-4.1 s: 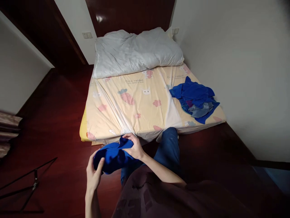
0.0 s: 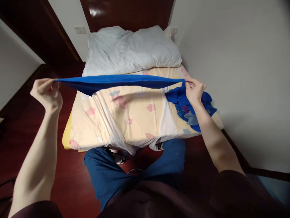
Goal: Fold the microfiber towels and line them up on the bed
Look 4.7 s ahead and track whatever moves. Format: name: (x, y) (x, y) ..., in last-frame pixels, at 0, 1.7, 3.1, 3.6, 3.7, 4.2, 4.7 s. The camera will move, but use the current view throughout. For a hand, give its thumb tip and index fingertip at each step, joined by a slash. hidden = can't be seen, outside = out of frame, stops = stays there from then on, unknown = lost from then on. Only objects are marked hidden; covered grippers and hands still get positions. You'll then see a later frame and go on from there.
blue microfiber towel: (121, 81) (132, 118) stops
right hand: (186, 82)/(184, 80) (165, 121)/(168, 122) (130, 117)/(129, 110) (154, 106)/(156, 102) (158, 106)/(160, 102) (140, 109)/(142, 102) (135, 121)/(135, 114)

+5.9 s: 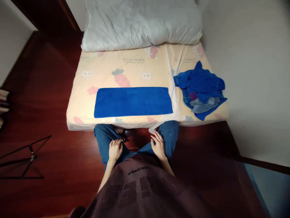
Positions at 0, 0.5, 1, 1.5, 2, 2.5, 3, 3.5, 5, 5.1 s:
blue microfiber towel: (133, 101) (133, 101) (133, 101) (133, 101) (131, 102) (131, 103) (131, 100) (130, 92) (134, 100) (135, 105)
left hand: (122, 144)/(124, 140) (135, 118)/(136, 117) (134, 114)/(135, 111) (134, 114)/(134, 113) (136, 112)/(135, 117) (136, 111)/(136, 117) (134, 111)/(135, 117) (117, 106)/(118, 111) (80, 91)/(84, 89) (85, 95)/(88, 94)
right hand: (154, 138)/(151, 134) (168, 139)/(163, 137) (168, 139)/(163, 138) (153, 105)/(150, 105) (133, 88)/(132, 86) (132, 87)/(133, 84) (131, 83)/(133, 82) (134, 67)/(135, 65) (184, 92)/(183, 86) (184, 96)/(183, 90)

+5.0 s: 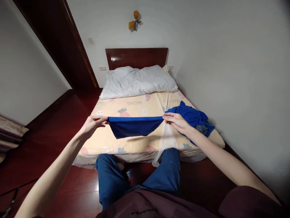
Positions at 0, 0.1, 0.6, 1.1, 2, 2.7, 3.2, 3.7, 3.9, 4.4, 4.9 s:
blue microfiber towel: (135, 126) (136, 129) (134, 123) (133, 123) (136, 135) (136, 135) (136, 135) (136, 134) (136, 134) (136, 134) (137, 131)
left hand: (108, 118)/(108, 118) (109, 120)/(109, 121) (117, 107)/(116, 109) (119, 134)/(119, 135) (123, 150)/(121, 154) (121, 140)/(120, 144) (124, 123)/(123, 126) (125, 122)/(124, 123) (124, 121)/(123, 122) (125, 121)/(124, 122) (125, 118)/(124, 119)
right hand: (162, 118)/(163, 115) (164, 120)/(164, 118) (151, 107)/(153, 106) (149, 133)/(150, 133) (151, 149)/(152, 149) (146, 135)/(150, 138) (145, 121)/(146, 124) (145, 121)/(146, 122) (145, 121)/(146, 122) (144, 121)/(146, 123) (146, 117)/(147, 120)

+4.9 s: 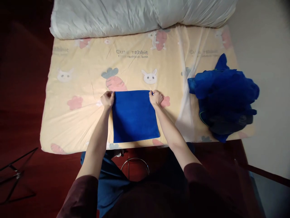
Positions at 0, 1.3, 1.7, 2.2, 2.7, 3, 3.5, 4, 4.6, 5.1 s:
blue microfiber towel: (135, 116) (135, 121) (135, 125) (135, 124) (135, 126) (135, 124) (135, 125) (135, 127) (134, 124) (135, 129)
left hand: (113, 92)/(112, 92) (114, 147)/(119, 139) (112, 147)/(116, 141) (113, 146)/(115, 142) (112, 144)/(113, 141) (112, 141)/(113, 140) (114, 142)/(111, 138) (122, 150)/(125, 139) (115, 146)/(122, 136) (114, 146)/(115, 141)
right hand: (151, 90)/(152, 94) (157, 139)/(151, 134) (159, 144)/(154, 139) (159, 141)/(154, 137) (158, 140)/(157, 139) (158, 138)/(157, 137) (158, 136)/(157, 134) (149, 147)/(144, 139) (153, 139)/(146, 134) (160, 142)/(155, 137)

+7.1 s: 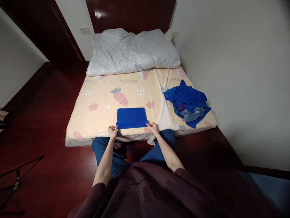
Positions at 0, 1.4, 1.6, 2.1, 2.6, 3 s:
blue microfiber towel: (132, 118) (132, 122) (132, 122) (133, 122) stops
left hand: (117, 125)/(116, 128) (118, 134)/(123, 128) (117, 134)/(122, 128) (118, 128)/(118, 126) (117, 127)/(116, 127) (121, 131)/(122, 127)
right hand: (147, 123)/(148, 126) (148, 131)/(142, 127) (148, 131)/(143, 126) (147, 126)/(147, 126) (147, 126)/(148, 125) (145, 128)/(143, 126)

